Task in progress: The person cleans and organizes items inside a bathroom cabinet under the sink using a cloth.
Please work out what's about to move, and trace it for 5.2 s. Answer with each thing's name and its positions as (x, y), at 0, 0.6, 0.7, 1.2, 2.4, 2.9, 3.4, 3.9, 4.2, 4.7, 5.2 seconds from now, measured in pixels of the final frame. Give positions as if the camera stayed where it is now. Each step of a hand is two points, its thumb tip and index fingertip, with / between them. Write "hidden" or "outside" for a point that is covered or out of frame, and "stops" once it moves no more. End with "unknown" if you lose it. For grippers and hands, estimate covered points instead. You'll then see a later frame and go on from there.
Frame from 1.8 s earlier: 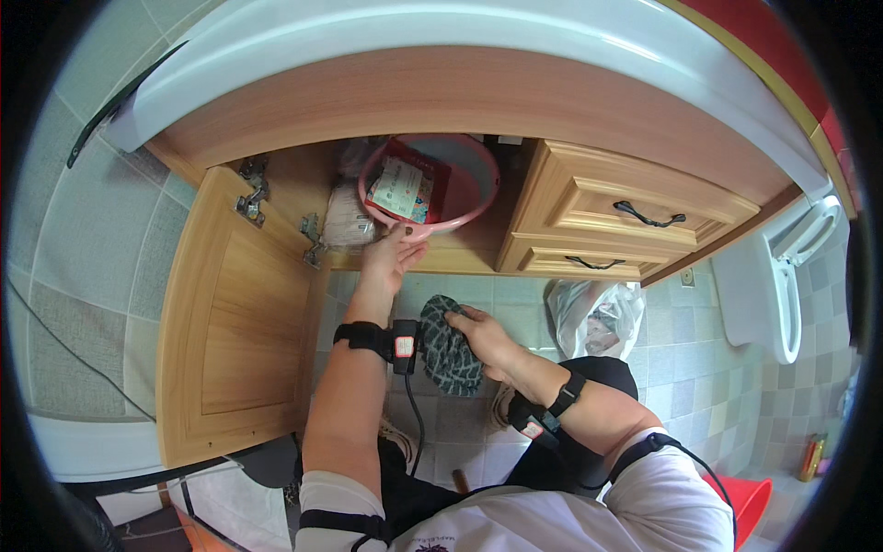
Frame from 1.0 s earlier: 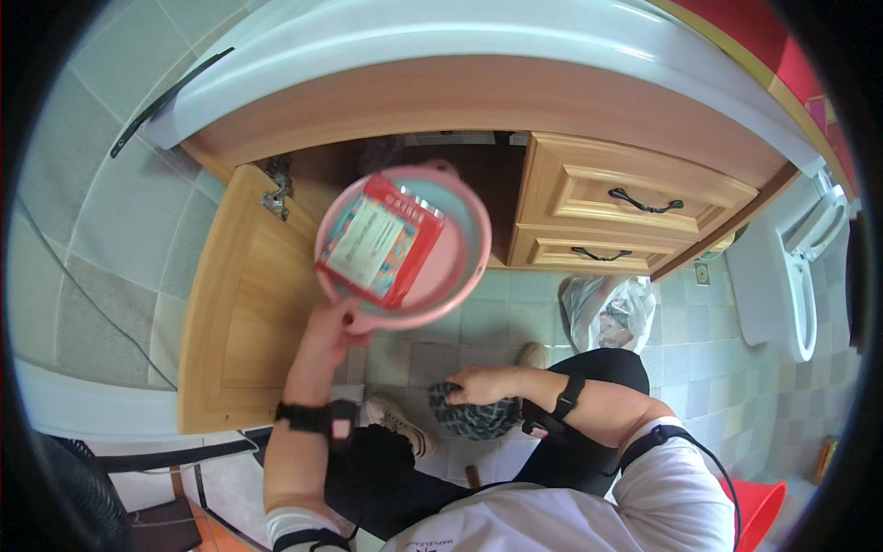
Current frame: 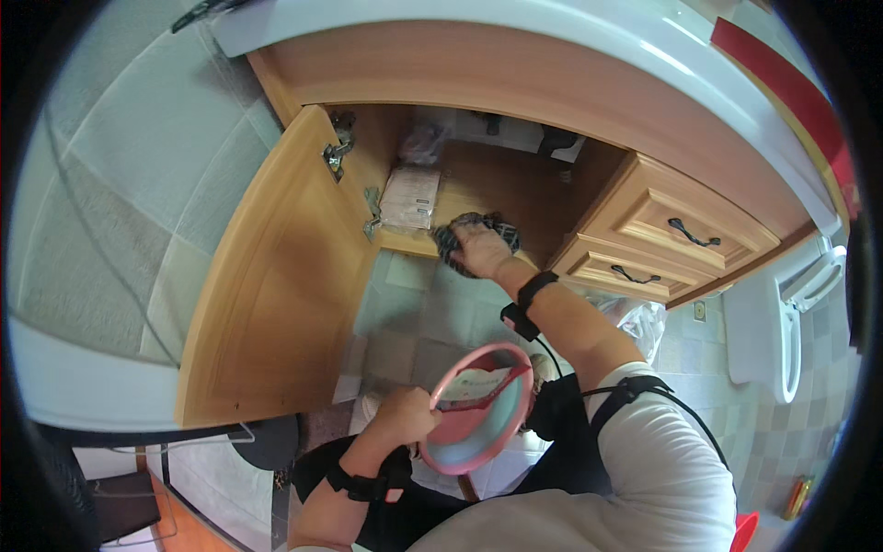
pink and blue collapsible basin: (477, 407) (484, 404) (478, 410) (481, 401) (478, 396) (460, 391) (473, 386) (470, 389) (465, 384) (463, 373) (477, 387)
dark checked cloth: (475, 240) (501, 247) (508, 253) (467, 238) (491, 253) (500, 270) (501, 174) (548, 172) (488, 176) (540, 179) (490, 187)
left hand: (435, 415)/(423, 416) (465, 407)/(446, 412) (459, 415)/(443, 419) (471, 413)/(449, 415) (457, 419)/(451, 419) (483, 405)/(494, 382) (453, 409)/(443, 394) (439, 408)/(428, 399) (444, 414)/(431, 405) (442, 401)/(426, 385) (465, 394)/(446, 395)
right hand: (454, 254)/(456, 229) (476, 272)/(484, 245) (489, 275)/(498, 247) (431, 260)/(430, 237) (461, 264)/(455, 235) (507, 258)/(509, 251) (469, 175)/(491, 160) (512, 155)/(534, 146) (459, 173)/(479, 155) (511, 153)/(523, 146) (455, 199)/(469, 175)

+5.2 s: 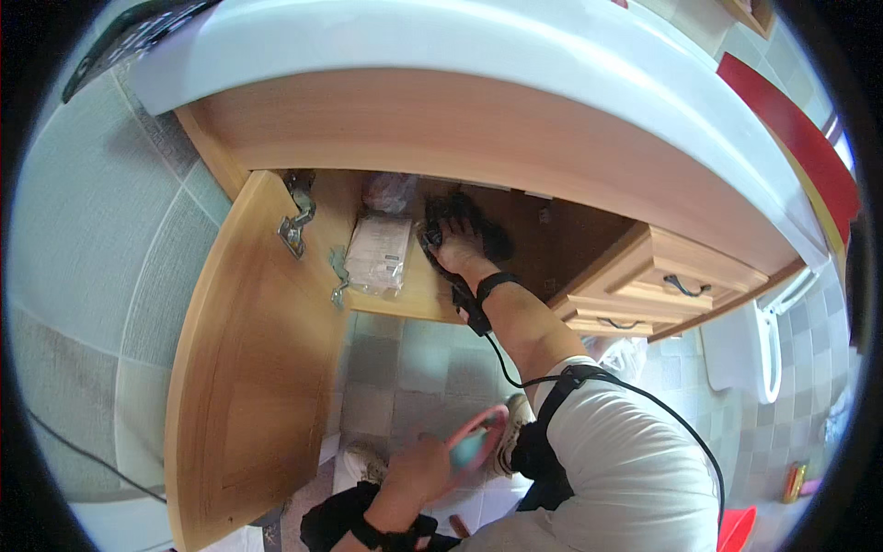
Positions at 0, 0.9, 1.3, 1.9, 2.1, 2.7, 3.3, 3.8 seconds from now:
pink and blue collapsible basin: (468, 447) (428, 429) (437, 391) (437, 378) (435, 371) (448, 387) (417, 420) (430, 414)
red and white packet: hidden (414, 403) (413, 367) (407, 352) (406, 345) (419, 354) (405, 398) (365, 392)
dark checked cloth: (465, 229) (502, 379) (463, 441) (497, 445) (495, 433) (521, 424) (502, 443) (499, 444)
left hand: (457, 457)/(436, 457) (389, 436)/(385, 438) (387, 423)/(392, 416) (385, 427)/(388, 418) (383, 429)/(388, 418) (386, 427)/(329, 400) (392, 422)/(371, 410) (355, 414)/(335, 412)
right hand: (428, 245)/(442, 217) (507, 365)/(516, 347) (461, 455)/(461, 426) (509, 409)/(496, 407) (500, 399)/(489, 398) (513, 407)/(512, 403) (487, 432)/(490, 427) (487, 427)/(489, 426)

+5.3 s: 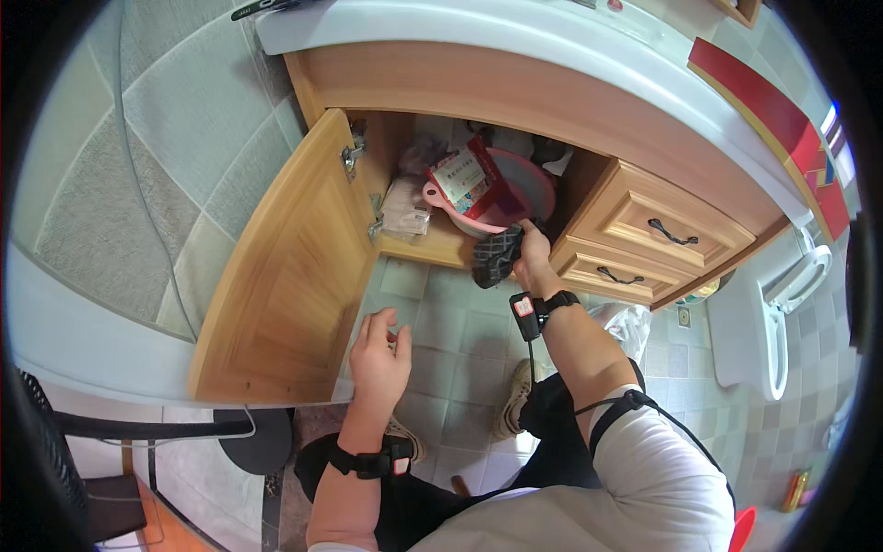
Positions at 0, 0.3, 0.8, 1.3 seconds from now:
dark checked cloth: (497, 257) (492, 260) (559, 318) (611, 394)
left hand: (402, 330)/(392, 313) (412, 332)/(403, 315) (430, 336)/(425, 319) (416, 351)/(415, 338)
right hand: (518, 219)/(513, 223) (512, 224)/(506, 229) (565, 303)/(567, 287) (605, 381)/(610, 356)

